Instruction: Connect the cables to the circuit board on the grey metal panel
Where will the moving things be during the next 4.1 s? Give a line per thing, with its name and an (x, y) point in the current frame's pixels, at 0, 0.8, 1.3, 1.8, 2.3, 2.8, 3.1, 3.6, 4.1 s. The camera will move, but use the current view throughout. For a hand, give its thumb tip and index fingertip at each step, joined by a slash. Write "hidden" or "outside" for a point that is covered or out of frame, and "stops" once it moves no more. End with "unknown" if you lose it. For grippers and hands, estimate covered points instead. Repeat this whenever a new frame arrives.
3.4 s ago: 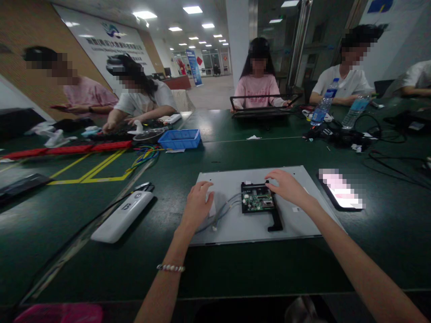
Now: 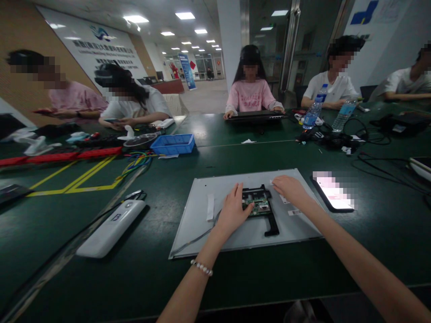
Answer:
small white tape square: (272, 182) hidden hidden hidden hidden hidden (245, 188) stops
short white tape piece: (297, 194) (297, 194) (297, 194) (297, 194) (297, 194) (293, 193) (291, 193) (282, 201) (275, 200)
left hand: (252, 204)/(245, 183) (252, 205)/(242, 186) (252, 205)/(243, 187) (252, 204)/(244, 187) (252, 205)/(243, 187) (258, 206)/(258, 190) (265, 214)/(269, 202) (265, 214)/(269, 203) (270, 215)/(273, 202)
right hand: (276, 186)/(273, 186) (249, 186)/(246, 188) (249, 189)/(247, 191) (249, 189)/(246, 192) (249, 189)/(246, 191) (289, 188)/(281, 182) (295, 193)/(289, 191) (285, 197)/(280, 195) (278, 200)/(274, 195)

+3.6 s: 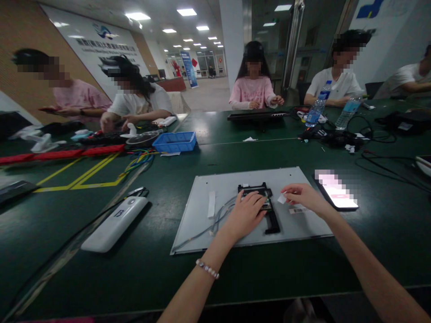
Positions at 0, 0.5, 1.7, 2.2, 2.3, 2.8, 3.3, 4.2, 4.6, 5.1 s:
long white tape strip: (211, 205) (211, 205) (211, 205) (211, 205) (211, 205) (211, 205) (211, 205) (224, 215) stops
short white tape piece: (282, 199) (275, 198) (273, 202) (275, 203) (275, 203) (275, 202) (275, 203) stops
left hand: (265, 212)/(270, 201) (270, 212)/(274, 199) (270, 212)/(274, 199) (271, 214)/(275, 206) (271, 214)/(274, 206) (272, 215)/(276, 205) (213, 194)/(214, 184) (216, 204)/(219, 203) (213, 206)/(215, 195) (220, 219)/(223, 211)
right hand: (286, 195)/(281, 193) (279, 198)/(274, 193) (277, 201)/(275, 199) (276, 200)/(276, 200) (276, 201)/(275, 201) (278, 201)/(274, 201) (278, 198)/(274, 198) (255, 224)/(245, 206) (229, 262)/(222, 231) (228, 266)/(222, 231)

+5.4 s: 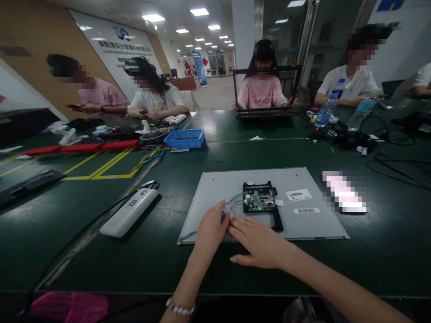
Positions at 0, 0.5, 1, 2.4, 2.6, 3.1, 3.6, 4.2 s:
short white tape piece: (279, 203) (279, 203) (279, 203) (279, 202) (279, 202) (279, 202) (289, 197) (304, 190)
left hand: (228, 213)/(227, 203) (228, 215)/(226, 202) (230, 217)/(227, 205) (229, 214)/(225, 199) (238, 219)/(228, 202) (234, 218)/(227, 200) (224, 220)/(227, 224) (214, 208)/(220, 200)
right hand: (232, 263)/(228, 229) (233, 264)/(229, 231) (251, 228)/(243, 213) (284, 201)/(280, 197) (282, 203)/(278, 199) (282, 205)/(278, 200) (290, 197)/(288, 197) (301, 190)/(299, 187)

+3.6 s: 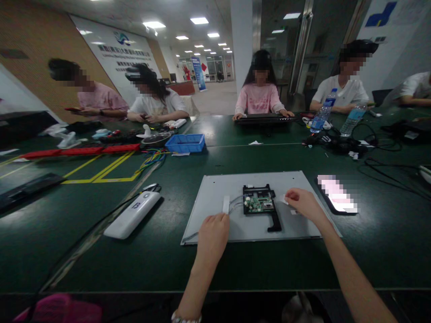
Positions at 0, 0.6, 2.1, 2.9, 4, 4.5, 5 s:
long white tape strip: (226, 205) (222, 206) (213, 196) (213, 196) (217, 193) stops
small white tape square: (250, 187) (250, 187) (250, 184) (266, 177) (280, 183) stops
short white tape piece: (286, 199) (301, 192) (298, 196) hidden hidden hidden hidden
left hand: (226, 221)/(229, 225) (217, 209)/(222, 202) (218, 209)/(221, 209) (218, 210)/(222, 209) (255, 212)/(250, 181) (248, 215)/(248, 182) (217, 186)/(220, 179)
right hand: (287, 199)/(286, 199) (298, 192)/(296, 189) (250, 186)/(248, 181) (267, 176)/(266, 176) (288, 187)/(284, 183) (282, 187)/(280, 185) (284, 184)/(282, 185)

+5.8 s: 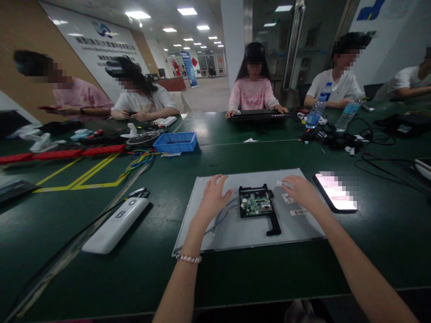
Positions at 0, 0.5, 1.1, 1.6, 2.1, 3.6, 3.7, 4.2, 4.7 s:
small white tape square: (279, 183) (278, 183) (249, 185) hidden hidden hidden hidden hidden hidden
left hand: (231, 191)/(229, 177) (252, 222)/(247, 184) (250, 219)/(246, 184) (250, 220)/(246, 184) (251, 220)/(246, 184) (246, 188)/(250, 187) (246, 188)/(249, 189) (244, 190)/(249, 191) (245, 188)/(248, 184)
right hand: (285, 186)/(281, 182) (283, 185)/(278, 185) (254, 184)/(252, 186) (251, 188)/(249, 190) (251, 189)/(247, 189) (297, 191)/(294, 188) (297, 191)/(293, 188) (296, 192)/(292, 190) (297, 197)/(294, 190)

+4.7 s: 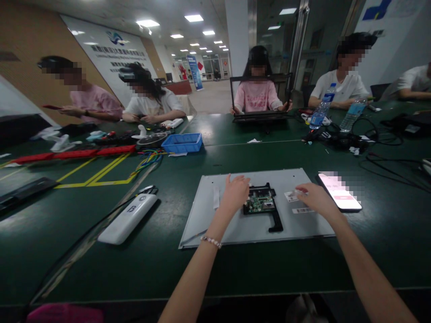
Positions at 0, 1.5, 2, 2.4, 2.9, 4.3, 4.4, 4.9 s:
long white tape strip: (216, 196) (216, 196) (216, 196) (216, 196) (216, 196) (227, 219) (223, 217) (222, 215)
short white tape piece: (298, 192) (278, 204) stops
left hand: (247, 185)/(251, 182) (271, 212)/(274, 207) (277, 217)/(279, 207) (278, 217)/(278, 208) (264, 207)/(267, 195) (217, 209)/(219, 211) (217, 209)/(219, 207) (224, 226)/(229, 217)
right hand: (299, 195)/(296, 189) (281, 202)/(280, 203) (280, 204)/(277, 204) (281, 207)/(278, 208) (282, 203)/(279, 206) (243, 236)/(231, 221) (235, 247)/(225, 229) (231, 260)/(224, 232)

